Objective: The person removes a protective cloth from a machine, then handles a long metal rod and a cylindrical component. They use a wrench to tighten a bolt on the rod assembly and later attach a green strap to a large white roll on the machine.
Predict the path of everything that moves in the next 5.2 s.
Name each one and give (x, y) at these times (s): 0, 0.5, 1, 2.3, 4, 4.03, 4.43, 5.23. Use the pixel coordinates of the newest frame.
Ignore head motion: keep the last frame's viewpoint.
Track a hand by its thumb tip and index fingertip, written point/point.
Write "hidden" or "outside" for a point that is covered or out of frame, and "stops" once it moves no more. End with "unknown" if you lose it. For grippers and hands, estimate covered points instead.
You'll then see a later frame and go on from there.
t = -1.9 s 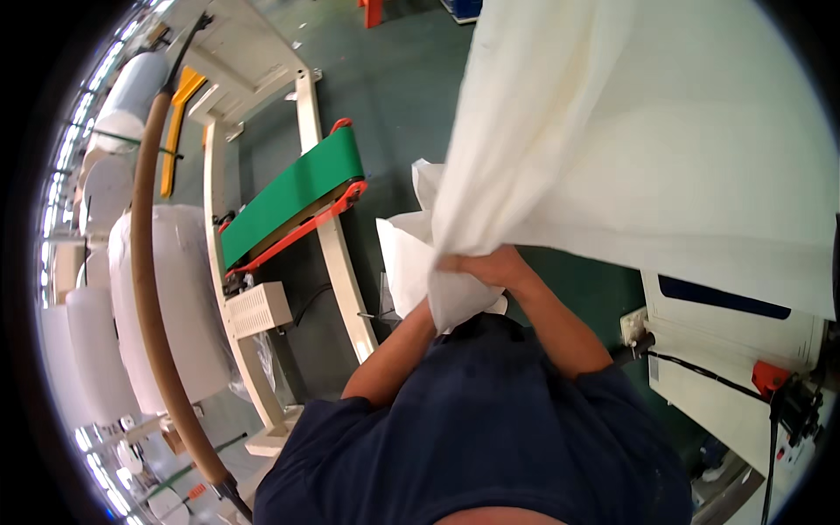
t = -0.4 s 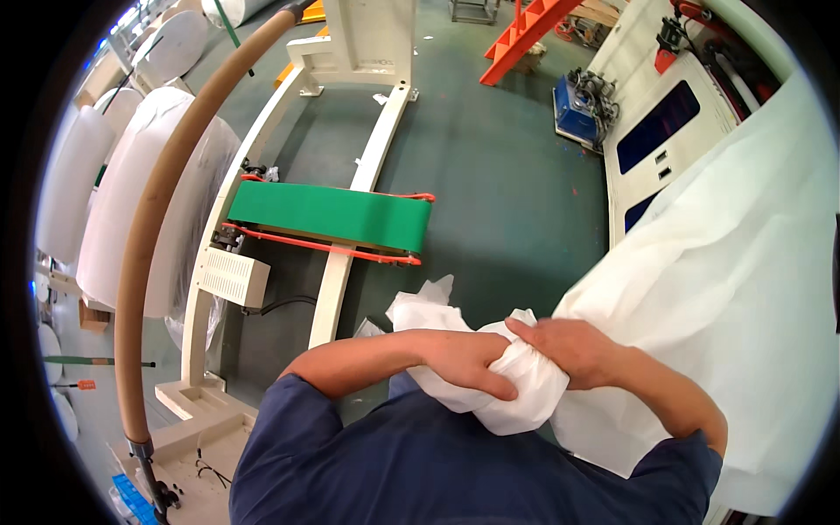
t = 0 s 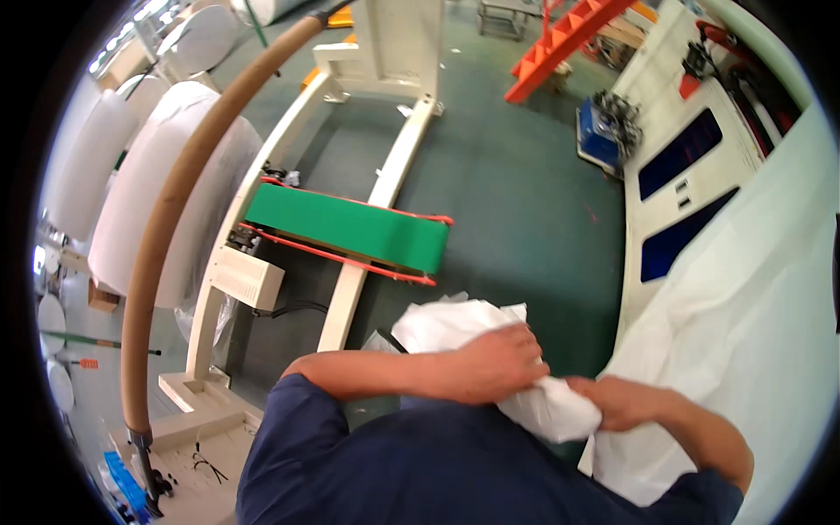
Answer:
crumpled piece of white cloth: (479, 348) (514, 373) (577, 370) (429, 354) outside outside (513, 469) (586, 81)
large white fabric sheet: (735, 315) (768, 312) (774, 326) (783, 351) (724, 300) stops
left hand: (529, 386)/(535, 373) (554, 476)/(555, 433) (603, 322)/(603, 307) (386, 370)/(391, 353) outside outside (540, 462)/(497, 434) unknown
right hand: (583, 428)/(556, 387) outside/(637, 427) (644, 476)/(665, 400) (770, 450)/(784, 426) outside outside (547, 383)/(514, 393) (619, 114)/(606, 113)

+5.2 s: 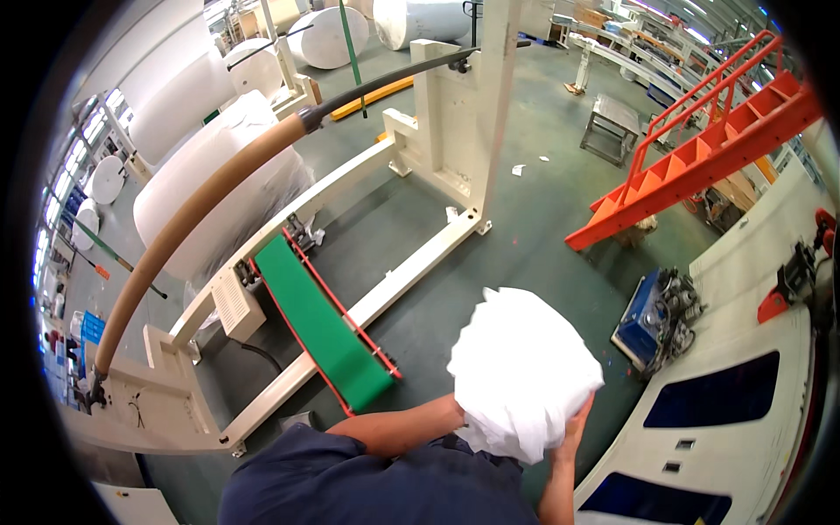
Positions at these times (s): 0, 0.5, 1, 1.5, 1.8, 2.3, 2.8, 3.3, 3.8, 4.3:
crumpled piece of white cloth: (522, 370) (592, 203) (590, 101) (570, 83) (554, 65) (525, 49) (455, 29) (401, 21) (361, 19) hidden
right hand: (575, 416)/(586, 382) (630, 201)/(608, 208) (617, 104)/(606, 108) unknown

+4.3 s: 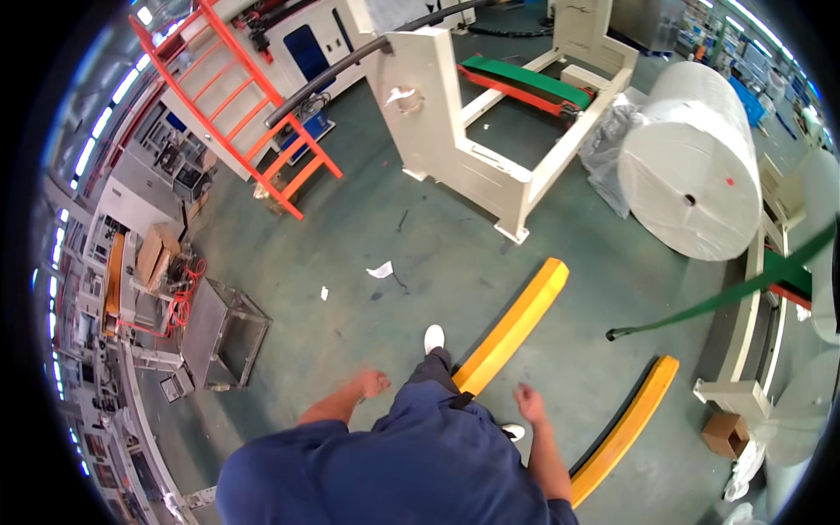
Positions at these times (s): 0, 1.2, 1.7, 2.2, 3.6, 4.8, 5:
small metal hex wrench: hidden (495, 174) (511, 115) (517, 27) (515, 6) outside outside
left hand: (391, 384)/(386, 378) (345, 195)/(341, 203) (351, 81)/(341, 62) (348, 79)/(343, 84) (345, 82)/(339, 79) stops
right hand: (516, 393)/(521, 388) (496, 179)/(498, 178) (512, 109)/(511, 110) (513, 10)/(511, 17) outside stops

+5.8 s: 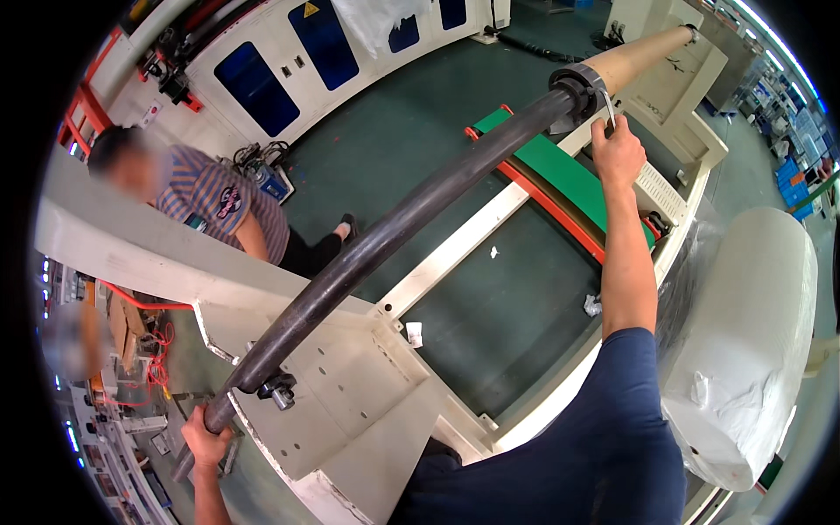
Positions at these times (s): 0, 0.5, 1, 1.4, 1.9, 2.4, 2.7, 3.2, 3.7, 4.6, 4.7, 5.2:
long brown cardboard tube: (637, 56) (637, 56) (637, 56) (619, 53) (632, 55) (579, 89) (477, 173) (490, 177) (507, 135) (224, 413) stops
long dark metal rod: (381, 243) (381, 243) (381, 243) (381, 243) (381, 243) (381, 243) (381, 243) (212, 443) (175, 444) (167, 479) stops
cylindrical metal collar: (575, 94) (575, 94) (575, 94) (575, 94) (575, 92) (454, 188) (318, 321) (358, 327) (359, 297) (194, 449) stops
small metal hex wrench: (609, 110) (612, 74) (589, 63) hidden hidden hidden (443, 265) hidden hidden (238, 489) (234, 488) (218, 482)
left hand: (221, 428)/(207, 413) (223, 439)/(208, 424) (221, 428)/(207, 415) (223, 433)/(208, 420) (228, 432)/(211, 420) (237, 428)/(218, 416) (240, 473)/(225, 451) (195, 493)/(177, 475) (172, 486)/(159, 461) (163, 439)/(177, 421) (157, 445)/(176, 428) (165, 452)/(175, 433)
right hand: (599, 121)/(612, 124) (608, 56)/(612, 45) (572, 31)/(579, 38) (661, 26)/(654, 35) (624, 88)/(589, 79) (540, 161)/(499, 146) (466, 240)/(428, 232) (448, 240)/(437, 229) (434, 208)/(424, 201) (211, 456)/(210, 437) (207, 455)/(209, 434) (205, 460)/(214, 435)

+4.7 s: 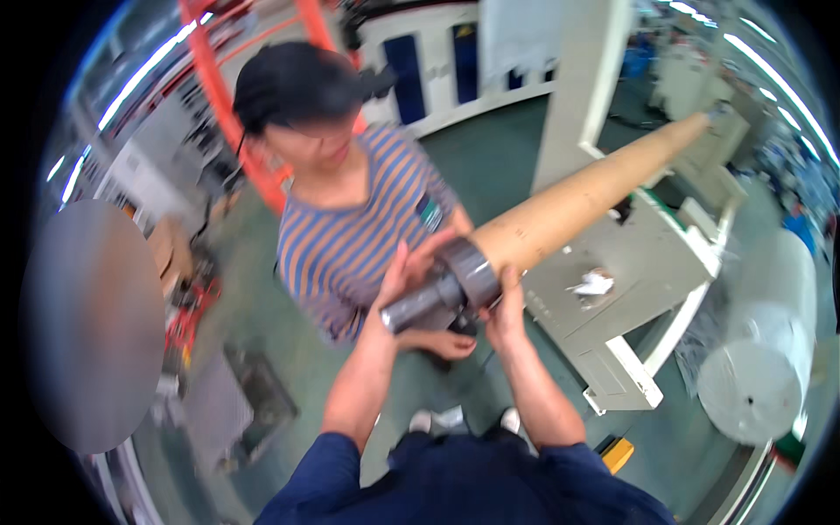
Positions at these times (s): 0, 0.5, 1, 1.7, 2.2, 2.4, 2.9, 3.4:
long brown cardboard tube: (591, 190) (596, 186) (593, 160) stops
cylindrical metal collar: (466, 276) (454, 279) (403, 307) (512, 433) (605, 394) (625, 358) (616, 350) (631, 343)
small metal hex wrench: (495, 347) (470, 339) (442, 331) (580, 453) (621, 485) (638, 445) (629, 375) hidden
left hand: (397, 249)/(449, 235) (435, 249)/(459, 234) (375, 273)/(415, 271) (498, 461)/(521, 438) (615, 410)/(614, 384) (637, 371)/(631, 348) (628, 361)/(623, 334) (458, 495)/(444, 490)
right hand: (511, 265)/(486, 262) (496, 277)/(483, 269) (429, 312)/(423, 301) (513, 446)/(520, 440) (617, 488)/(614, 488) (638, 452)/(637, 449) (633, 385)/(633, 379) (614, 452)/(616, 445)

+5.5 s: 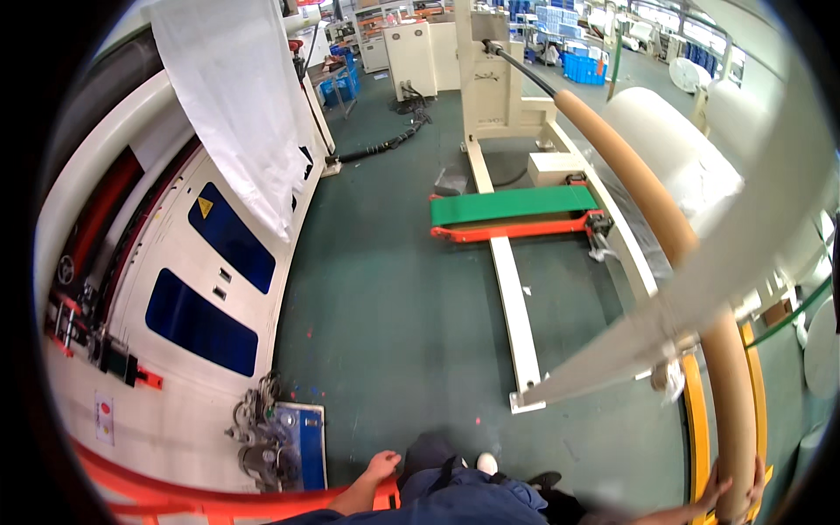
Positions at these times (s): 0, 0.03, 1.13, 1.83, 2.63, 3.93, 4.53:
left hand: (397, 459)/(393, 459) (394, 454)/(390, 454) (335, 222)/(334, 226) (380, 107)/(380, 109) (425, 91)/(427, 92) (433, 134)/(439, 139) (392, 140)/(393, 144)
right hand: (542, 437)/(544, 441) (538, 424)/(538, 429) (424, 129)/(425, 134) (448, 134)/(447, 138) (429, 102)/(432, 108) (359, 202)/(359, 210) (401, 187)/(399, 198)

